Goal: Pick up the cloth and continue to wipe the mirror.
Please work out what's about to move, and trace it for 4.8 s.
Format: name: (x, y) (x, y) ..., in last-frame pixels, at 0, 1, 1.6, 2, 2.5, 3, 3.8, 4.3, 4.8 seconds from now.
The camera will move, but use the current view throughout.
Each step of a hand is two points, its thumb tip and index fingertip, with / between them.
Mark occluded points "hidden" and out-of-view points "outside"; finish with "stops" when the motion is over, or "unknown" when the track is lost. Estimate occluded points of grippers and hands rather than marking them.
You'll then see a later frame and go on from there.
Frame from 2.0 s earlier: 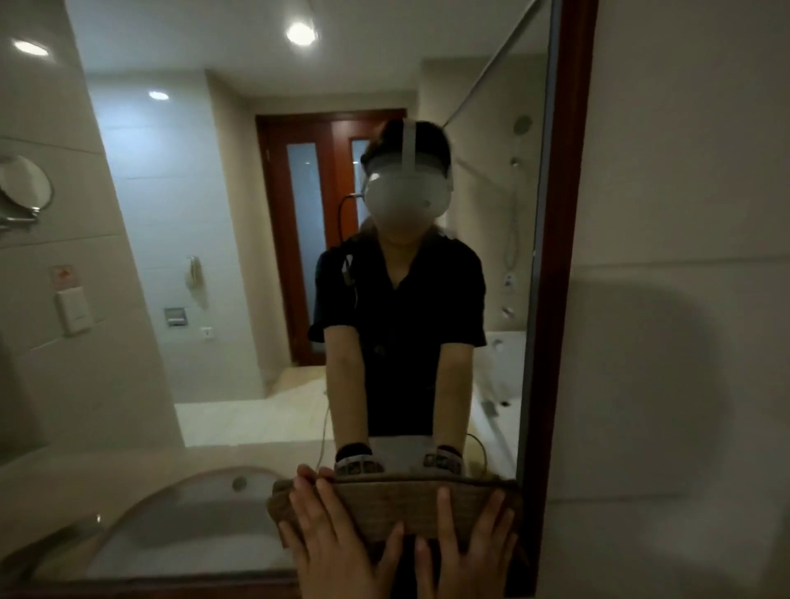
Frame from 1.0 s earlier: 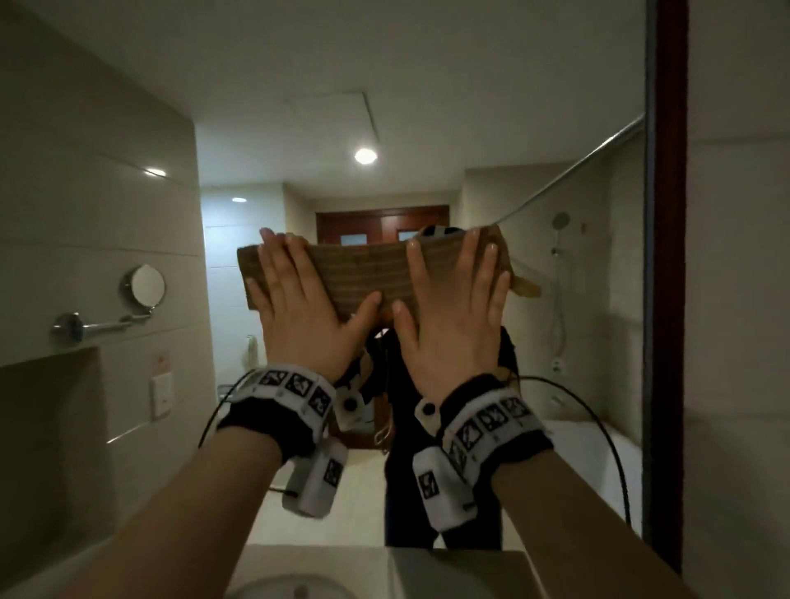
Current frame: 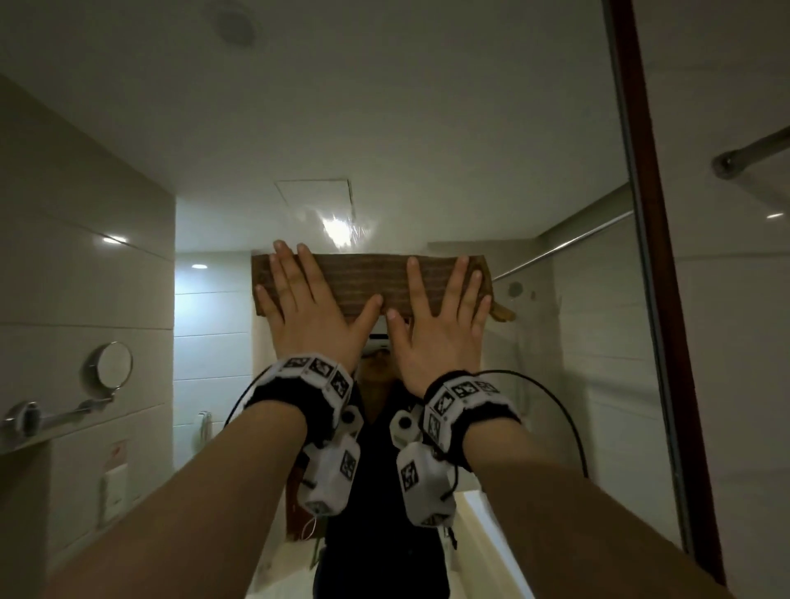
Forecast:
brown striped cloth: (373, 284) (360, 148) (357, 225) (348, 366) (348, 288) (346, 161) (345, 194) (333, 358) (328, 592)
left hand: (379, 294)/(301, 248) (359, 151)/(285, 104) (355, 227)/(282, 185) (345, 373)/(272, 331) (346, 288)/(274, 249) (345, 165)/(273, 117) (343, 199)/(273, 156) (332, 368)/(262, 328) outside/(247, 563)
right hand: (392, 308)/(418, 258) (379, 166)/(395, 121) (380, 243)/(393, 195) (371, 390)/(391, 335) (370, 308)/(390, 258) (366, 181)/(382, 135) (364, 217)/(378, 165) (354, 388)/(373, 330) outside/(373, 563)

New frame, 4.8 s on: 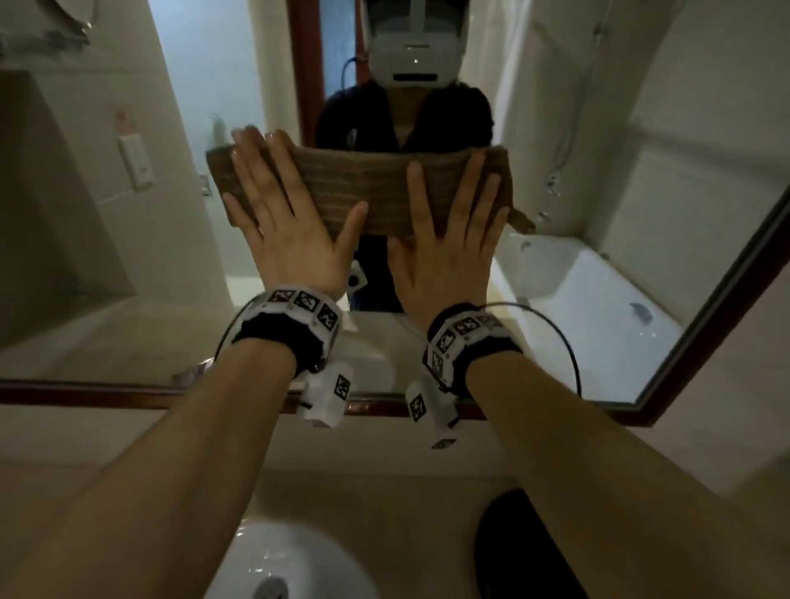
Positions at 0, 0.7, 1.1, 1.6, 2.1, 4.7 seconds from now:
brown striped cloth: (367, 191) (349, 390) (339, 334) outside outside outside
left hand: (364, 200)/(273, 147) (345, 394)/(283, 367) (335, 340)/(263, 317) outside outside outside
right hand: (391, 235)/(417, 176) (365, 423)/(387, 381) (359, 354)/(379, 309) outside outside outside

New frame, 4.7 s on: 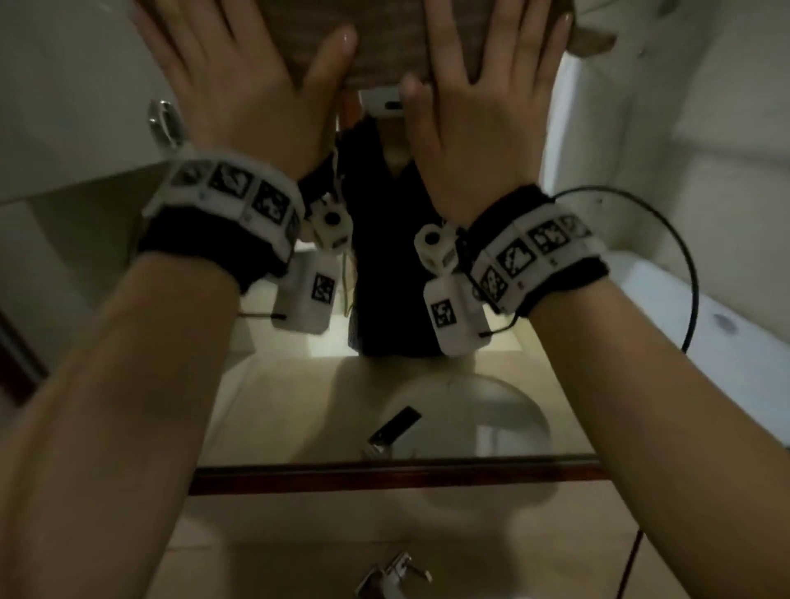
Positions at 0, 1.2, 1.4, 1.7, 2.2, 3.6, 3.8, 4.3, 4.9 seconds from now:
brown striped cloth: (377, 31) (365, 375) (357, 203) outside outside outside outside outside outside
left hand: (342, 18)/outside (353, 376)/(279, 346) (319, 196)/(224, 133) outside outside outside outside outside outside
right hand: (424, 72)/(452, 4) (406, 408)/(415, 359) (403, 251)/(418, 185) (378, 5)/outside outside outside outside outside outside

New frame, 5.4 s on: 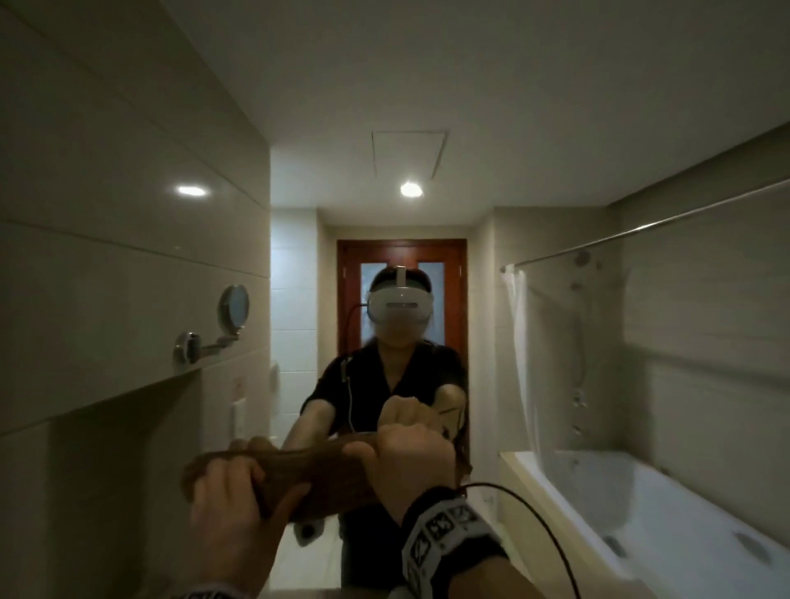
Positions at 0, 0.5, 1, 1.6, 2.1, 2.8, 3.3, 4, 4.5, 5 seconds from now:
brown striped cloth: (323, 477) (319, 545) (212, 285) (198, 128) (151, 190) (70, 416) (79, 199) (85, 150) (72, 333) (62, 587)
left hand: (308, 486)/(266, 489) (311, 546)/(261, 541) (199, 271)/(155, 269) (180, 117)/(144, 122) (132, 182)/(88, 171) (49, 423)/(11, 424) (66, 202)/(19, 191) (70, 149)/(30, 131) (62, 340)/(13, 313) outside
right hand: (344, 440)/(383, 438) (348, 510)/(376, 530) (233, 241)/(286, 269) (213, 92)/(264, 119) (166, 161)/(219, 187) (94, 411)/(138, 398) (90, 184)/(142, 188) (88, 139)/(146, 140) (86, 333)/(130, 324) (105, 581)/(118, 584)

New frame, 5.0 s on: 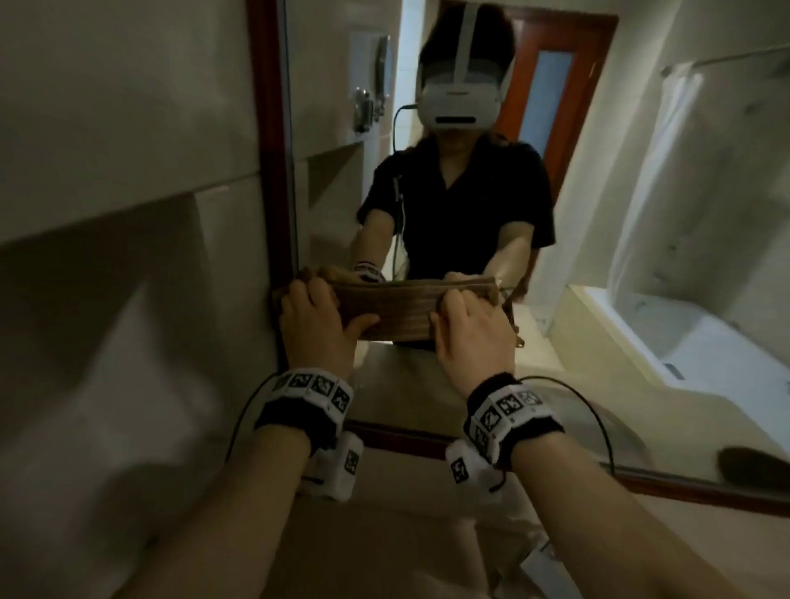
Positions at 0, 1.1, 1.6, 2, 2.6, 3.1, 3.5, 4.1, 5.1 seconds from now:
brown striped cloth: (393, 310) (414, 434) (482, 445) (409, 435) (368, 454) (314, 442) (389, 467) (510, 484) (635, 508)
left hand: (378, 319)/(330, 305) (393, 439)/(378, 434) (466, 457)/(452, 446) (384, 437)/(371, 434) (332, 452)/(329, 448) (315, 440)/(292, 404) (364, 473)/(353, 427) (465, 530)/(455, 460) (536, 530)/(516, 460)
right hand: (437, 312)/(444, 316) (461, 453)/(453, 448) (527, 469)/(523, 461) (443, 450)/(447, 447) (388, 450)/(383, 450) (318, 434)/(307, 439) (402, 446)/(403, 452) (526, 460)/(530, 472) (653, 468)/(640, 499)

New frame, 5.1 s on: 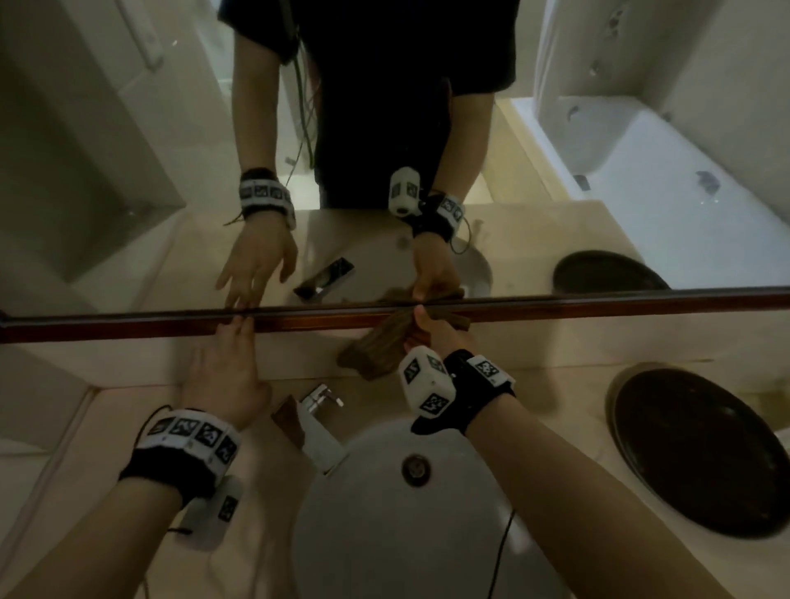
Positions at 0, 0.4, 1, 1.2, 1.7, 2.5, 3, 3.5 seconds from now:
brown striped cloth: (393, 341) (427, 329) (519, 335) (532, 339) (706, 324) (777, 324) (681, 328) (520, 333)
left hand: (265, 385)/(249, 321) (417, 364)/(405, 319) (400, 375)/(403, 319) (452, 376)/(454, 322) (609, 378)/(617, 319) (710, 356)/(730, 305) (601, 349)/(613, 326) (435, 355)/(443, 340)
right hand: (407, 299)/(409, 329) (437, 320)/(443, 336) (541, 305)/(537, 318) (546, 300)/(543, 316) (721, 290)/(708, 316) outside (713, 301)/(692, 312) (529, 308)/(522, 321)

